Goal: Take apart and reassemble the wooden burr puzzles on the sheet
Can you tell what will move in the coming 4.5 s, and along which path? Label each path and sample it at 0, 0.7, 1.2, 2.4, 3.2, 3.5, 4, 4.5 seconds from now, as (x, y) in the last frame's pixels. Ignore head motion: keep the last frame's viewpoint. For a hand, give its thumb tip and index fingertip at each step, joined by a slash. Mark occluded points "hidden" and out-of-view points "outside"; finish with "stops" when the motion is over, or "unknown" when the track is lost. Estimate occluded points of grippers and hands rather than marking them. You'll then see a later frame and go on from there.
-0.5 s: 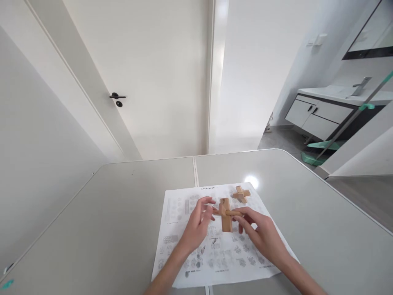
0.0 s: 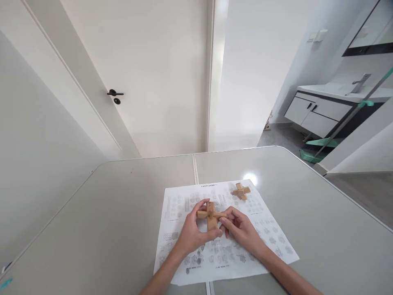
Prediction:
flat-slat wooden burr puzzle: (211, 216) (203, 206) (209, 212) (215, 223) (210, 216) (210, 216) (210, 218) (215, 219)
left hand: (220, 233)/(210, 201) (210, 214)/(200, 194) (220, 230)/(204, 196) (218, 235)/(214, 205) (216, 231)/(205, 199) (217, 230)/(208, 201) (216, 225)/(213, 210) (207, 216)/(207, 222)
right hand: (222, 217)/(222, 223) (240, 197)/(238, 189) (225, 217)/(220, 209) (223, 239)/(213, 206) (222, 221)/(217, 211) (222, 222)/(217, 225) (223, 222)/(218, 224) (225, 219)/(221, 222)

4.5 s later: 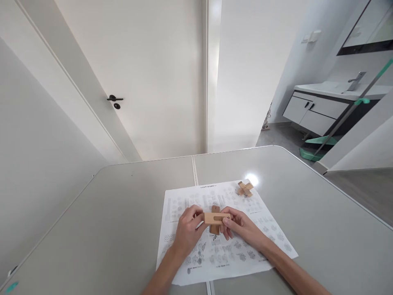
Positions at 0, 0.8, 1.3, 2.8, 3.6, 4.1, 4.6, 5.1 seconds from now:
flat-slat wooden burr puzzle: (214, 220) (214, 218) (215, 220) (218, 221) (204, 207) (199, 207) (202, 212) (204, 215)
left hand: (207, 217)/(206, 223) (209, 218)/(209, 221) (203, 213)/(201, 221) (219, 238)/(227, 225) (200, 218)/(210, 207) (200, 212)/(198, 211) (204, 217)/(202, 203) (205, 220)/(210, 204)
right hand: (223, 219)/(220, 222) (234, 202)/(228, 211) (224, 217)/(227, 222) (225, 211)/(220, 211) (230, 205)/(227, 205) (230, 206)/(226, 205) (229, 208)/(226, 208) (228, 208)/(225, 208)

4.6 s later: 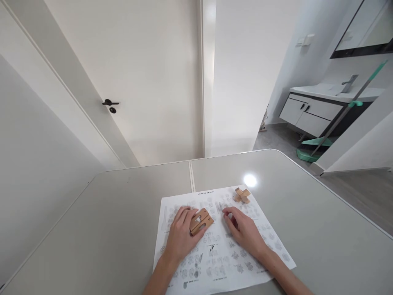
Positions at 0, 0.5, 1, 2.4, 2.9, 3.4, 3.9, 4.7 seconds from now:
flat-slat wooden burr puzzle: (200, 221) (202, 223) (193, 216) (181, 206) (178, 207) (181, 207) (184, 207) (175, 210)
small chunky wooden burr puzzle: (242, 196) (242, 196) (242, 196) (242, 196) (240, 195) (238, 198) (226, 206) (211, 225)
left hand: (202, 226)/(200, 212) (203, 230)/(208, 212) (195, 224)/(189, 203) (184, 209)/(185, 198) (183, 209)/(177, 192) (187, 211)/(180, 192) (188, 213)/(184, 194) (214, 237)/(210, 212)
right hand: (228, 217)/(224, 216) (226, 216)/(223, 217) (226, 216)/(223, 216) (231, 212)/(228, 206) (238, 204)/(244, 192) (236, 205)/(236, 198) (233, 206)/(232, 212) (217, 230)/(214, 231)

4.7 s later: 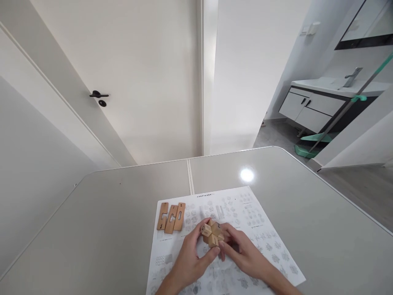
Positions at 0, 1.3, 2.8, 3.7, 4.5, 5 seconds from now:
small chunky wooden burr puzzle: (212, 234) (214, 237) (208, 227) (216, 239) (213, 230) (215, 231)
left hand: (217, 248)/(210, 219) (220, 256)/(213, 225) (210, 237)/(204, 212) (219, 260)/(220, 237) (209, 240)/(208, 223) (207, 243)/(211, 222)
right hand: (220, 241)/(216, 242) (220, 241)/(216, 233) (222, 233)/(221, 228) (225, 253)/(214, 230) (221, 237)/(221, 214) (228, 235)/(224, 213)

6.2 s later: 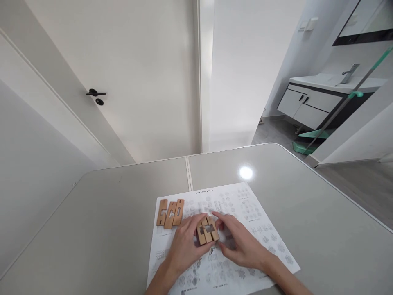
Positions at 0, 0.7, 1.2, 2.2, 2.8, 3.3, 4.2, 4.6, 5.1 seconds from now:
small chunky wooden burr puzzle: (207, 231) (200, 224) (192, 218) (185, 208) stops
left hand: (210, 242)/(209, 216) (204, 230)/(203, 210) (195, 219)/(197, 203) (156, 205)/(153, 198) (175, 225)/(170, 200) (175, 223)/(172, 199) (175, 221)/(170, 200) (170, 223)/(165, 199) (174, 221)/(170, 198)
right hand: (225, 244)/(213, 215) (223, 238)/(213, 216) (223, 236)/(212, 218) (222, 231)/(213, 225) stops

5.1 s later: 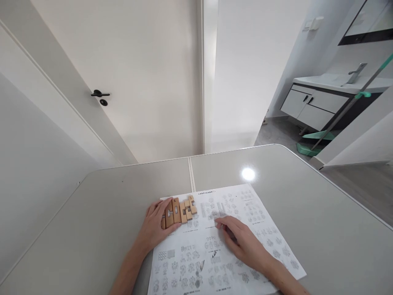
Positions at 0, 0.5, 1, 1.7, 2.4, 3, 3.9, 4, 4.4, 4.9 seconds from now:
flat-slat wooden burr puzzle: (171, 212) (167, 214) (217, 229) (236, 223) (222, 228) (211, 216) (221, 221) stops
left hand: (176, 221)/(172, 198) (172, 219)/(166, 199) (223, 249)/(216, 206) (212, 213)/(212, 200) (212, 234)/(208, 240) (205, 219)/(210, 219) (213, 232)/(212, 242) (213, 233)/(211, 243) (213, 232)/(212, 244) (215, 232)/(215, 244)
right hand: (226, 232)/(216, 225) (226, 232)/(216, 227) (230, 218)/(216, 216) (230, 217)/(229, 207) (218, 217)/(217, 213) (215, 222)/(223, 233) (232, 200)/(215, 201) (232, 202)/(215, 201) (233, 206)/(217, 198) (234, 212)/(220, 198)

